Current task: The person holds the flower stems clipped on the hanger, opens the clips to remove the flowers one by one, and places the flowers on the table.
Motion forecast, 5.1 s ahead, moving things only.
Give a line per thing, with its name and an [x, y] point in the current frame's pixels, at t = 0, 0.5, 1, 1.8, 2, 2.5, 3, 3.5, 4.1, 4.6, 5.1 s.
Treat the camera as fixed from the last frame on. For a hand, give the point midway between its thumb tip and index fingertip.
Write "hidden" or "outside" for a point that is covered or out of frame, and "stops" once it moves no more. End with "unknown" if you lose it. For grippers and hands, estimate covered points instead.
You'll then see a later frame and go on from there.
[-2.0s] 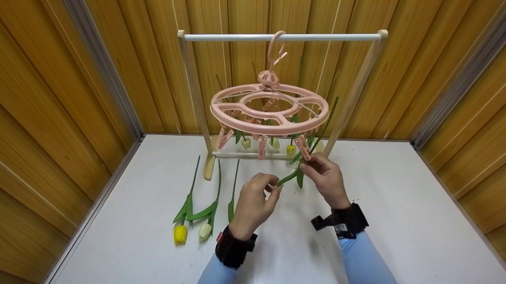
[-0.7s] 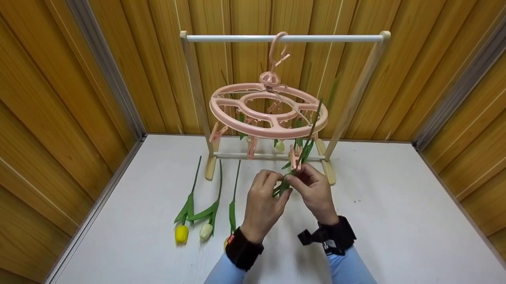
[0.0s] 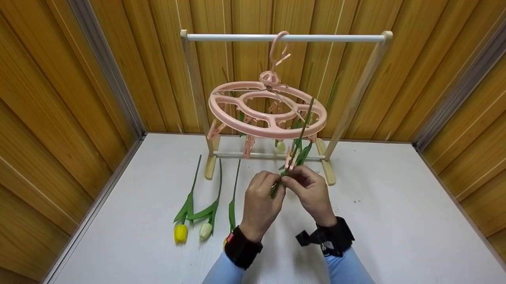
white tulip with narrow leaves: [284, 174] [281, 175] [281, 174] [278, 174] [278, 173] [275, 171] stops
left hand: [288, 184] [287, 184] [287, 180] [285, 179] [284, 181] [282, 179] [278, 175] stops
right hand: [288, 180] [297, 168] [301, 157] [297, 154] [298, 154] [299, 158] [300, 161] stops

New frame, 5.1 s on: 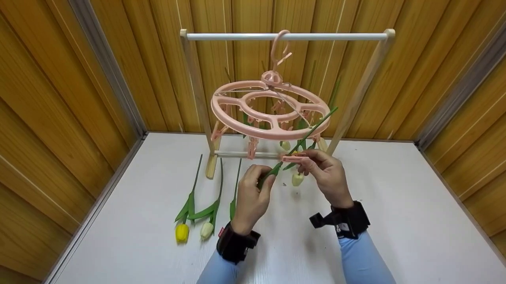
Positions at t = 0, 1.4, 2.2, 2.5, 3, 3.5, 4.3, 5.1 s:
white tulip with narrow leaves: [275, 170] [272, 170] [271, 171] [272, 172] [270, 173] [268, 175] [264, 179] [263, 183]
left hand: [279, 176] [277, 176] [276, 177] [276, 178] [275, 178] [273, 181] [267, 185] [267, 190]
right hand: [305, 159] [307, 158] [308, 156] [309, 155] [313, 157] [318, 163] [324, 173] [318, 176]

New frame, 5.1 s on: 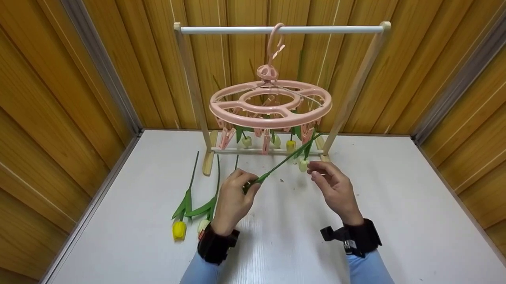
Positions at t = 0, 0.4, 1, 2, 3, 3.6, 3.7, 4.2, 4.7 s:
white tulip with narrow leaves: [260, 179] [260, 182] [258, 187] [255, 196] [252, 201] [251, 202] stops
left hand: [264, 186] [264, 189] [264, 192] [262, 193] [255, 198] [253, 199] [253, 199] [250, 202] [250, 206]

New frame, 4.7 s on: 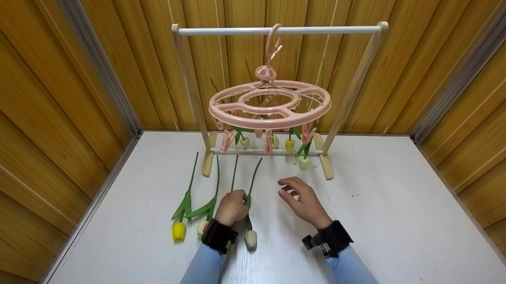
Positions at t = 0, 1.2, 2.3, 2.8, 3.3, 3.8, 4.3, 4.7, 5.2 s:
white tulip with narrow leaves: [248, 205] [246, 206] [252, 244] stops
left hand: [249, 207] [245, 206] [264, 191] [273, 178] [276, 170] stops
right hand: [282, 190] [286, 188] [302, 176] [306, 171] [314, 155] [320, 143] [317, 138] [315, 138] [309, 144]

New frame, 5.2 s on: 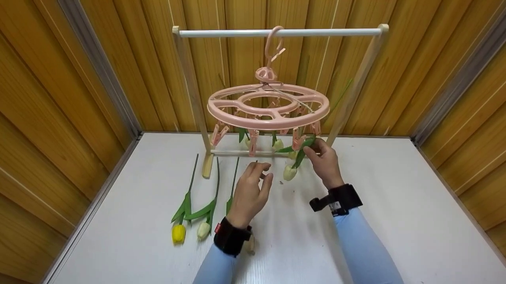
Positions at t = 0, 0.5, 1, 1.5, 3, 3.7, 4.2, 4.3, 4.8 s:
white tulip with spreading leaf: [306, 147] [304, 149] [300, 154] [293, 160] [287, 161] [283, 162] [279, 163] stops
left hand: [276, 173] [278, 174] [285, 177] [289, 179] [282, 180] [278, 174] stops
right hand: [309, 146] [305, 154] [298, 161] [291, 169] [305, 143] [301, 145] [299, 148] [298, 149] [295, 152]

